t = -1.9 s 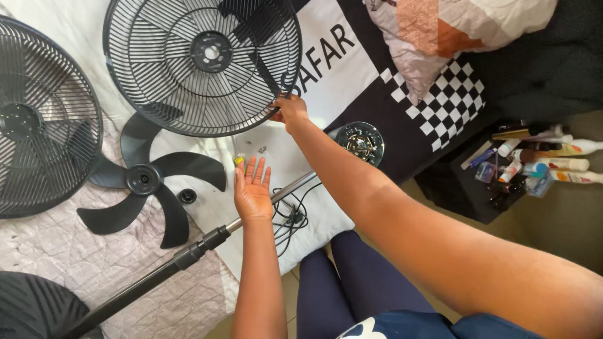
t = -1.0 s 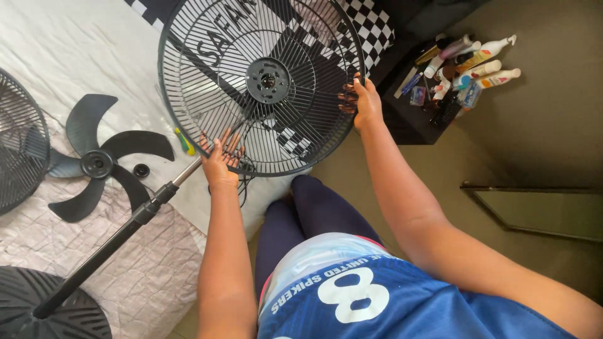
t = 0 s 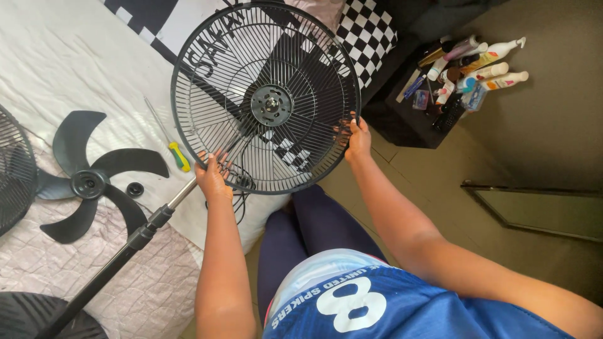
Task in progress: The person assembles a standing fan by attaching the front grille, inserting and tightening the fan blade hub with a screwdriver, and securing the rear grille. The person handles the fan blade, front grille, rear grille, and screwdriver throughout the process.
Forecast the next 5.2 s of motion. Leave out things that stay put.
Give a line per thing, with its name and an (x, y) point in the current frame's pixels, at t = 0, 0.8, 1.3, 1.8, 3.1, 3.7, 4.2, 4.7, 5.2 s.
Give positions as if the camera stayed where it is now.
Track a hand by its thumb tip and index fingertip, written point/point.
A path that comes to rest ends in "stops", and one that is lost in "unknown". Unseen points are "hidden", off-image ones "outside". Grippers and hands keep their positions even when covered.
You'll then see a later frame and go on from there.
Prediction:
left hand: (211, 154)/(205, 152) (200, 154)/(187, 142) (199, 145)/(188, 133) (197, 141)/(187, 128) (195, 141)/(186, 129) (198, 146)/(189, 135) (186, 126)/(179, 113) (184, 119)/(178, 106) (183, 121)/(177, 108)
right hand: (354, 122)/(351, 115) (364, 107)/(363, 92) (367, 110)/(366, 95) (367, 111)/(366, 97) (365, 107)/(364, 92) (365, 103)/(364, 89) (361, 113)/(361, 99) (359, 119)/(361, 103) (359, 119)/(361, 104)

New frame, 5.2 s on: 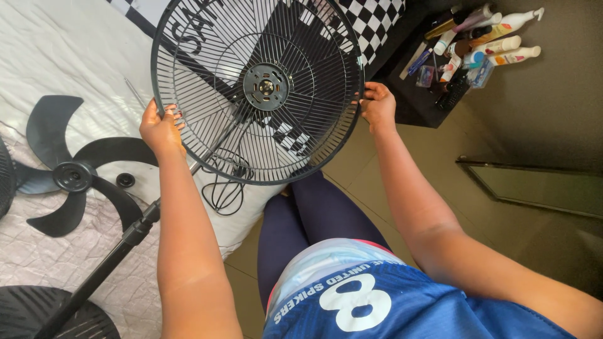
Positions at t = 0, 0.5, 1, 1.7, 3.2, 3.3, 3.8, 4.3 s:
left hand: (170, 109)/(162, 95) (174, 113)/(165, 98) (173, 112)/(165, 97) (144, 110)/(120, 107) (81, 200)/(97, 183) (85, 197)/(97, 182) (94, 193)/(103, 181) (107, 180)/(115, 164)
right hand: (361, 102)/(363, 85) (364, 100)/(366, 83) (363, 100)/(365, 84) (366, 62)/(408, 30) (193, 114)/(193, 109) (192, 111)/(189, 109) (183, 117)/(180, 116) (127, 154)/(124, 149)

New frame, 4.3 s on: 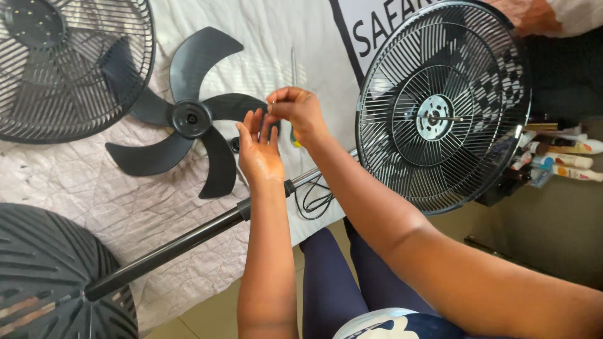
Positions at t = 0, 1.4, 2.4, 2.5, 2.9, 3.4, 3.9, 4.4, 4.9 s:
yellow and green screwdriver: (295, 85) (471, 208) (468, 229) (471, 232) (451, 226) (461, 216) (462, 207) (462, 205) (465, 208)
small metal screw: hidden hidden hidden hidden hidden (445, 144) (436, 129) stops
left hand: (239, 126)/(252, 112) (354, 163)/(384, 140) (433, 177)/(448, 156) (432, 182)/(447, 159) (411, 182)/(426, 164) (411, 177)/(424, 158) (408, 174)/(420, 153) stops
right hand: (273, 107)/(272, 99) (387, 177)/(392, 169) (457, 203)/(460, 195) (454, 199)/(456, 191) (443, 200)/(447, 195) (445, 147)/(450, 143) (441, 130)/(443, 127) (439, 125)/(438, 123) (439, 125)/(443, 122)

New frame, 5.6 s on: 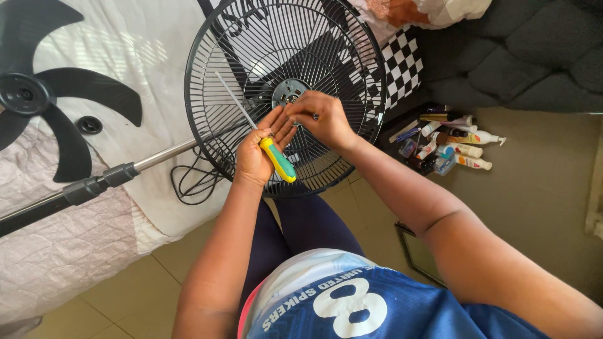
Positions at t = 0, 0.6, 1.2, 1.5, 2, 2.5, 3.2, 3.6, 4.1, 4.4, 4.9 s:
yellow and green screwdriver: (263, 139) (252, 147) (254, 146) (256, 146) (261, 142) (256, 147) (257, 147) (256, 146) (265, 148) stops
left hand: (267, 129)/(282, 108) (254, 136)/(268, 111) unknown
right hand: (293, 117)/(291, 111) (290, 91)/(291, 84) (286, 89)/(292, 80) (286, 87)/(293, 81) (270, 137)/(271, 130) (308, 121)/(311, 117) (307, 123)/(309, 116) (306, 121)/(311, 117) (271, 141)/(272, 133) (271, 145)/(273, 139) (270, 143)/(275, 141)

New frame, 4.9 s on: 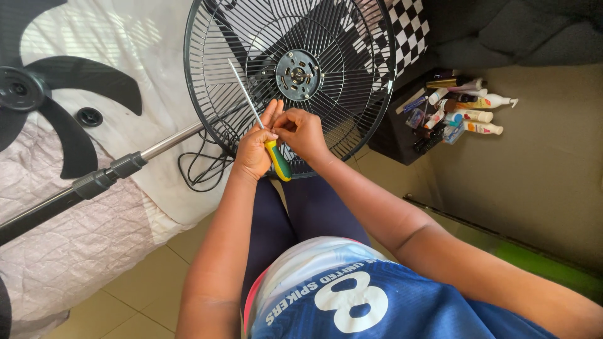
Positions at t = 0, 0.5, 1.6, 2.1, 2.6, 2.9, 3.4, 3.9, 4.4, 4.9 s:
yellow and green screwdriver: (268, 139) (260, 138) (262, 139) (263, 140) (296, 130) (375, 117) (364, 127) stops
left hand: (270, 135)/(277, 102) (263, 132)/(265, 98) (265, 133)/(272, 100) (265, 132)/(273, 101) (298, 115)/(295, 88) (330, 136)/(314, 107) (290, 149)/(290, 117) unknown
right hand: (272, 130)/(277, 128) (283, 96)/(284, 89) (282, 87)/(285, 85) (280, 87)/(285, 87) (315, 156)/(312, 138) (386, 139)/(386, 124) (378, 139)/(379, 124) stops

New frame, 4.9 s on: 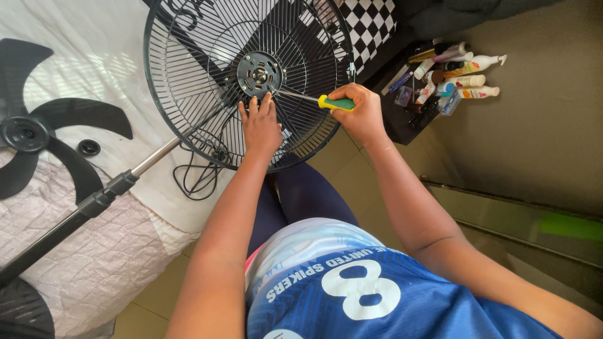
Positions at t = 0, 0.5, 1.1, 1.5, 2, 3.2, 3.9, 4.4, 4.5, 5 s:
yellow and green screwdriver: (318, 101) (317, 102) (317, 101) (315, 101) (308, 98) (307, 96) (290, 84) (291, 78) (295, 76) (297, 81)
left hand: (278, 126)/(269, 102) (275, 125)/(268, 103) (274, 123)/(268, 105) (273, 122)/(273, 107) (272, 123)/(272, 106) (269, 142)/(257, 125) (261, 131)/(251, 113) (261, 131)/(255, 107) (261, 130)/(255, 108) (260, 123)/(255, 96)
right hand: (335, 111)/(331, 98) (333, 114)/(330, 99) (332, 112)/(329, 98) (334, 113)/(326, 99) (321, 107)/(319, 94) (303, 101)/(309, 77) (294, 89)/(294, 64) (287, 81)/(297, 61) (290, 78)/(300, 53) (292, 86)/(302, 56)

